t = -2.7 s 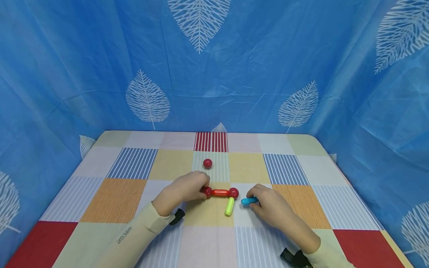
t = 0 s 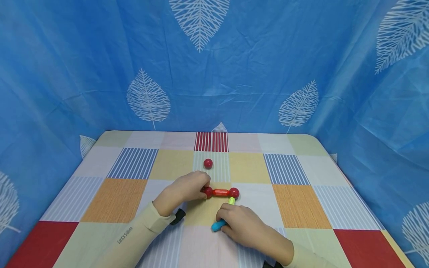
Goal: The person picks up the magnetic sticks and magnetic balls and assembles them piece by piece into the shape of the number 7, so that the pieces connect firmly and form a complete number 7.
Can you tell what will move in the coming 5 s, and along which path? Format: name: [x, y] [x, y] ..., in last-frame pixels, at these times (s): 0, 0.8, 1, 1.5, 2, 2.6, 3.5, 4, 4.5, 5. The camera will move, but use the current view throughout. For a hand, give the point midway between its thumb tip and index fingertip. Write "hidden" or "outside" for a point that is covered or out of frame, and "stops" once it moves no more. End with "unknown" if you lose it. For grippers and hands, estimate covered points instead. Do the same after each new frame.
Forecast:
blue magnetic stick: [219, 225] [220, 223] [220, 223] [220, 223] [221, 222] [221, 214] [226, 217] stops
left hand: [207, 195] [207, 192] [207, 192] [213, 190] [220, 224] [217, 217] [215, 183] [207, 161] [214, 162] [207, 167]
right hand: [219, 229] [230, 207] [231, 208] [230, 210] [229, 207] stops

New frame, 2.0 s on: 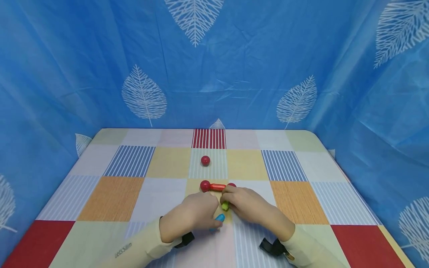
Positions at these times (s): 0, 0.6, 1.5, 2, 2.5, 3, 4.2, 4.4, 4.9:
red magnetic ball: [205, 160] [205, 160] [205, 160] [205, 160] [205, 161] [201, 165] [190, 185] [191, 190] [201, 215]
left hand: [216, 223] [213, 217] [211, 182] [203, 159] [211, 160] [204, 165] [189, 188] [191, 192] [202, 218]
right hand: [226, 206] [224, 204] [226, 204] [227, 204] [227, 204] [227, 205] [222, 217] stops

